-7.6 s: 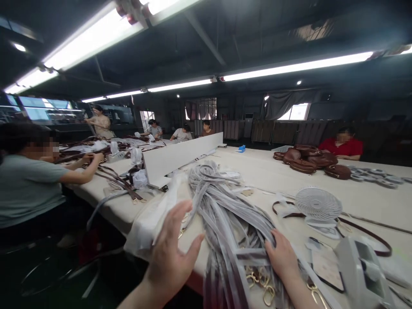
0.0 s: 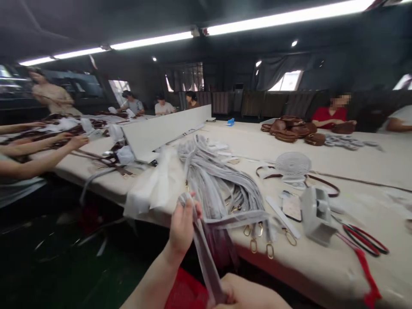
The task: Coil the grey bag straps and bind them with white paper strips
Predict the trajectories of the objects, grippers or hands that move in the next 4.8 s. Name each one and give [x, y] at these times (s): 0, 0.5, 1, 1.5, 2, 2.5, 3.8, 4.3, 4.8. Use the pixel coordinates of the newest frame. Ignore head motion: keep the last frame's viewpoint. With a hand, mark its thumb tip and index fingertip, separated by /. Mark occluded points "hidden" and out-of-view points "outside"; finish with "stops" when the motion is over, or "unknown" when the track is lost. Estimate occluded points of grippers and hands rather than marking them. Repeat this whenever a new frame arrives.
grey bag strap: [203, 253] [213, 248] [185, 208] [209, 228] [219, 286] [213, 300] [225, 287] [218, 284] [217, 254]
left hand: [193, 204]/[201, 203] [205, 226]/[214, 267] [172, 193]/[187, 195] [222, 246]/[214, 229] [224, 278]/outside [225, 282]/outside [235, 270]/[224, 303] [232, 260]/[223, 293] [214, 226]/[223, 250]

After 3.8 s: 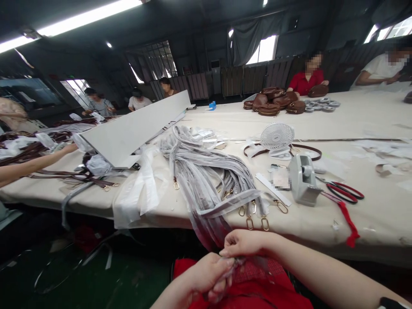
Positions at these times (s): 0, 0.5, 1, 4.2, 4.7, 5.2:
grey bag strap: [227, 271] [219, 271] [214, 244] hidden hidden [236, 277]
white paper strip: [273, 189] [273, 189] [273, 189] [267, 189] [268, 191] [254, 213]
left hand: [233, 255]/[228, 285] [229, 247]/[226, 277] [208, 217]/[219, 239] unknown
right hand: [221, 252]/[232, 256] [224, 255]/[235, 260] [221, 216]/[218, 238] [276, 192]/[276, 198] [281, 197]/[281, 200] [281, 219]/[275, 214]

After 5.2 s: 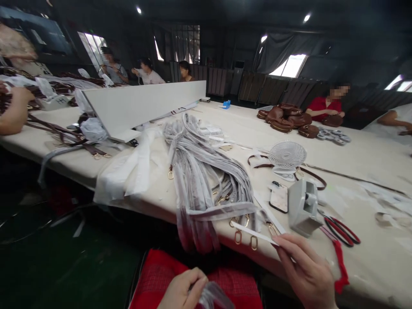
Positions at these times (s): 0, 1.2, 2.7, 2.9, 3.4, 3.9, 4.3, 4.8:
grey bag strap: [212, 297] outside outside stops
white paper strip: [254, 233] [195, 287] [194, 282] stops
left hand: [207, 275]/[205, 294] [198, 275]/[200, 287] [195, 271]/[198, 282] stops
right hand: [279, 248]/[273, 239] [209, 302]/[203, 286] [220, 267]/[217, 285] [219, 274]/[219, 289] [233, 291]/[222, 278] [232, 299]/[224, 283] [230, 299]/[223, 282] [231, 301]/[221, 278]

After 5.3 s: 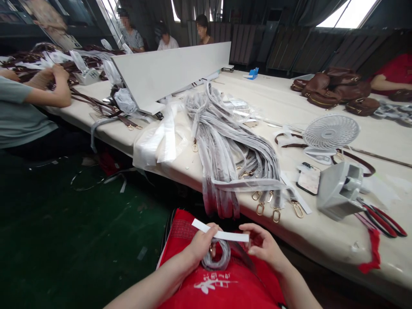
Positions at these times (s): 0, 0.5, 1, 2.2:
grey bag strap: [217, 254] [216, 254] [216, 254] [225, 250]
left hand: [219, 225]/[221, 234] [219, 224]/[220, 235] [219, 224]/[220, 235] [233, 237]/[226, 236]
right hand: [246, 251]/[240, 229] [240, 245]/[238, 234] [240, 245]/[237, 236] [234, 238]/[228, 242]

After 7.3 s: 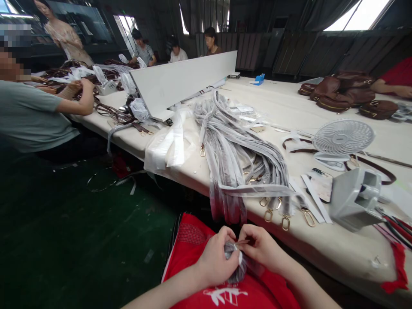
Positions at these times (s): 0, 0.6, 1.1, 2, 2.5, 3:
grey bag strap: [235, 263] [243, 240] [245, 230] [257, 236] [256, 234] [256, 231]
white paper strip: [239, 254] [250, 231] [242, 215] [257, 229] [256, 233] [257, 230]
left hand: [236, 253]/[236, 246] [256, 224]/[252, 221] [245, 210]/[247, 211] [259, 222]/[256, 219] [261, 226]/[256, 223] [265, 239]/[259, 225]
right hand: [241, 248]/[243, 249] [260, 242]/[258, 217] [397, 214]/[382, 215] [315, 233]/[308, 237] [258, 240]/[263, 257] [260, 244]/[259, 258]

